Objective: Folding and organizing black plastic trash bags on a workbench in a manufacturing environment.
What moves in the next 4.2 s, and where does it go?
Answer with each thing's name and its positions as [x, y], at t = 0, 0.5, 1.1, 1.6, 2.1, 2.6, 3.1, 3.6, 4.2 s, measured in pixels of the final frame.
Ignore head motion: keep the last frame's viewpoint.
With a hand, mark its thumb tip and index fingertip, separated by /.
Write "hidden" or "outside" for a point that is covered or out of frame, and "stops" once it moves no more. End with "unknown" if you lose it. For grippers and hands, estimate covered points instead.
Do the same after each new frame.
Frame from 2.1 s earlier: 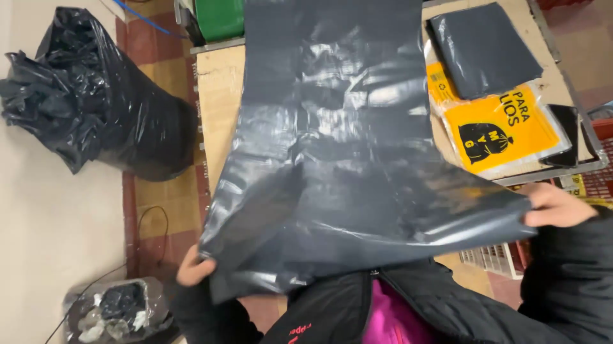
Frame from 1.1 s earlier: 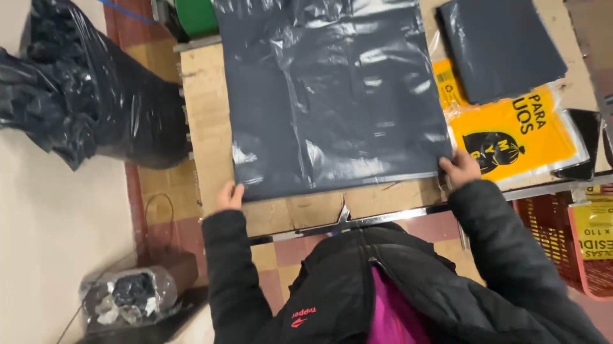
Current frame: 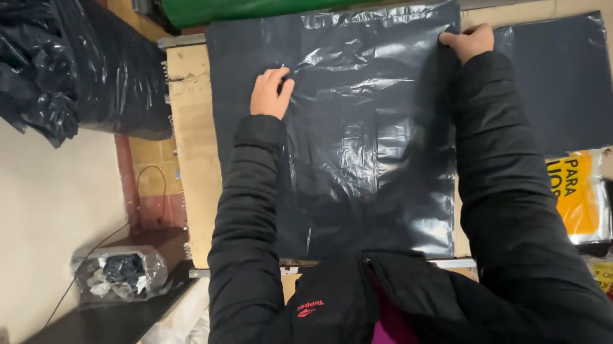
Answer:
black plastic trash bags (first bundle): [335, 134] [343, 161] [350, 170] [338, 174] [341, 181] [343, 209] [377, 186] [420, 224] [389, 225]
yellow printed packaging sleeve: [575, 196] [575, 196] [575, 196] [575, 196] [575, 196] [575, 196] [575, 196] [575, 196] [541, 198]
left hand: [291, 81]/[287, 70] [199, 82]/[243, 81] [245, 97]/[243, 83] [247, 222]/[244, 217] [304, 209]/[290, 173] [306, 267]/[303, 259] [324, 187]/[315, 185] [396, 180]/[388, 168] [508, 237]/[523, 219]
right hand: [443, 34]/[465, 29] [453, 89]/[469, 68] [436, 82]/[434, 72] [443, 208]/[439, 198] [372, 186]/[390, 157] [319, 260]/[311, 239] [376, 240]/[378, 228] [459, 243]/[502, 221] [425, 246]/[434, 228]

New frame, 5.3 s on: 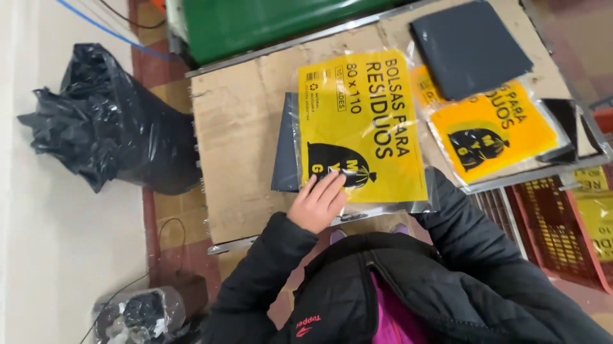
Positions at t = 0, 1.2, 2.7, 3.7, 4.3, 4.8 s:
black plastic trash bags (first bundle): [287, 143] [414, 151] hidden hidden hidden hidden
yellow printed packaging sleeve: [362, 129] [255, 112] [305, 173] outside outside outside
black plastic trash bags (second bundle): hidden [335, 61] [335, 61] [335, 61] [332, 60] [328, 73]
left hand: [340, 198]/[341, 189] [292, 156]/[288, 148] [291, 243]/[293, 225] [409, 159]/[414, 154] [352, 206]/[352, 201] [371, 190]/[375, 182]
right hand: [393, 159]/[384, 148] [452, 165]/[454, 168] [361, 200]/[363, 199] outside [415, 53]/[422, 44] [368, 120]/[384, 116]

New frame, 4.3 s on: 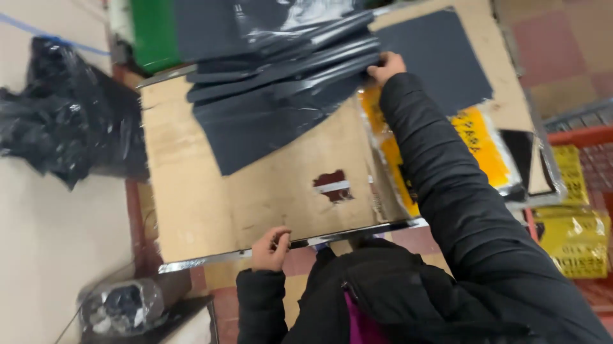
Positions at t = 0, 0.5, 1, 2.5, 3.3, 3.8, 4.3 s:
black plastic trash bags (second bundle): [278, 76] [254, 105] [263, 160] [265, 133] [262, 129] [269, 150] [281, 155]
left hand: [286, 235]/[288, 229] [313, 215]/[318, 205] [224, 221]/[226, 219] [201, 215]/[196, 218] [238, 111]/[230, 97] [145, 116]/[181, 107] [194, 118]/[191, 111]
right hand: [369, 68]/[378, 57] [303, 150]/[320, 146] [401, 211]/[398, 205] [383, 190]/[392, 190] [325, 54]/[346, 32] [342, 83]/[337, 78] [330, 73]/[323, 65]

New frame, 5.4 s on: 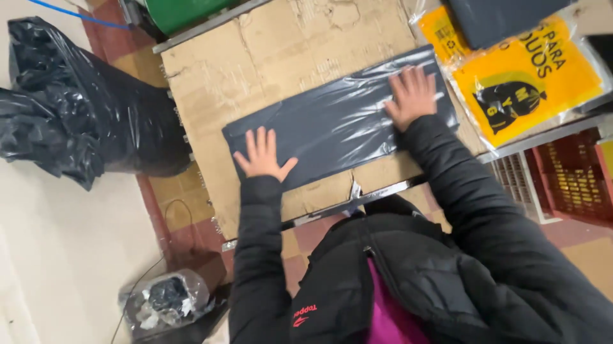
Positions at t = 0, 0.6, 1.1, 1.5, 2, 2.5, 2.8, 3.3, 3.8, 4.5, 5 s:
black plastic trash bags (second bundle): [337, 122] [355, 153] [376, 123] [423, 134] [433, 177] [463, 172] [360, 106] [396, 29] [440, 144] [394, 169] [373, 192]
yellow printed packaging sleeve: [525, 81] [525, 81] [525, 81] [525, 81] [518, 85] [561, 86] [491, 122] [329, 91] [273, 107] [260, 125] [236, 189]
left hand: [295, 161]/[270, 131] [325, 156]/[328, 167] [329, 131]/[319, 131] [408, 108]/[398, 99] [501, 135]/[509, 108] [496, 112]/[497, 109] [438, 184]/[442, 156] [307, 157]/[309, 152] [330, 137]/[319, 138] [317, 154]/[310, 153] [243, 201]/[240, 199]
right hand: [384, 105]/[392, 76] [354, 199]/[350, 192] [393, 173]/[393, 162] [457, 124]/[497, 83] [451, 178]/[444, 170] [502, 171]/[493, 161] [474, 117]/[470, 107] [386, 58]/[391, 57] [487, 160]/[483, 157] [429, 160]/[419, 153] [404, 179]/[389, 169]

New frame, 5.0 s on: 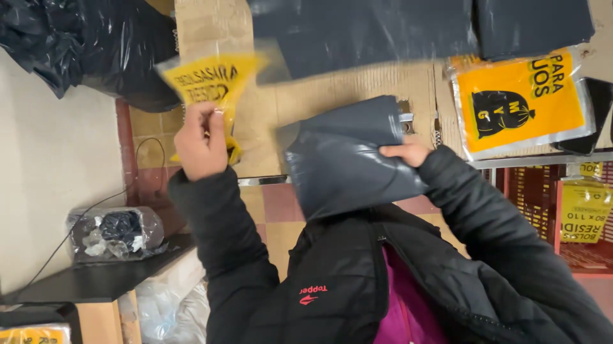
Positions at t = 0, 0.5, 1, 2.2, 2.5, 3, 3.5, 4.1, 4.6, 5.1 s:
black plastic trash bags (second bundle): [350, 158] [358, 112] [326, 142] hidden hidden hidden hidden hidden hidden hidden
yellow printed packaging sleeve: [211, 96] [186, 68] [220, 80] [279, 116] [303, 152] [471, 212] outside [582, 218] stops
black plastic trash bags (third bundle): [364, 33] [364, 33] [364, 33] [364, 33] [364, 33] [364, 33] [364, 33] [363, 37] [359, 72] [349, 98]
left hand: [215, 111]/[212, 108] [254, 103]/[252, 99] [256, 125]/[246, 115] [261, 200]/[256, 200] [271, 206]/[264, 210] [457, 214]/[467, 216] [456, 172]/[457, 171] [361, 193]/[363, 193] [379, 166]/[381, 161] [212, 161]/[237, 162]
right hand: [382, 151]/[372, 140] [400, 121]/[394, 110] [358, 139]/[353, 133] [335, 148]/[339, 148] [367, 167]/[384, 145] outside outside [439, 71]/[441, 61] [520, 90]/[507, 75] [465, 183]/[457, 185]

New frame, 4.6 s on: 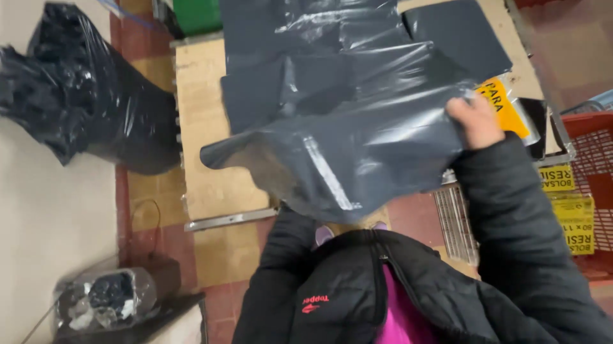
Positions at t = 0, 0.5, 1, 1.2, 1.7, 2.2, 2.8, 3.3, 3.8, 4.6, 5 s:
black plastic trash bags (third bundle): [330, 110] [327, 134] [313, 128] [305, 79] [309, 68] [304, 93] [303, 104] [312, 117] [321, 126] [313, 124] [318, 128]
left hand: [361, 188]/[363, 185] [211, 200]/[234, 200] [170, 235]/[186, 215] [158, 62]/[192, 59] [224, 134]/[221, 137] [244, 137]/[234, 132] [281, 63]/[275, 54] [200, 73]/[225, 83] [238, 80]/[233, 73] [282, 147]/[274, 123] [276, 163]/[264, 129]
right hand: [446, 104]/[436, 95] [436, 193]/[431, 196] [499, 153]/[500, 157] [441, 27]/[431, 35] [400, 115]/[409, 111] [379, 126]/[384, 105] [367, 27]/[374, 24] [388, 61]/[380, 52] [366, 55]/[364, 43] [335, 137]/[334, 114] [344, 132]/[356, 106]

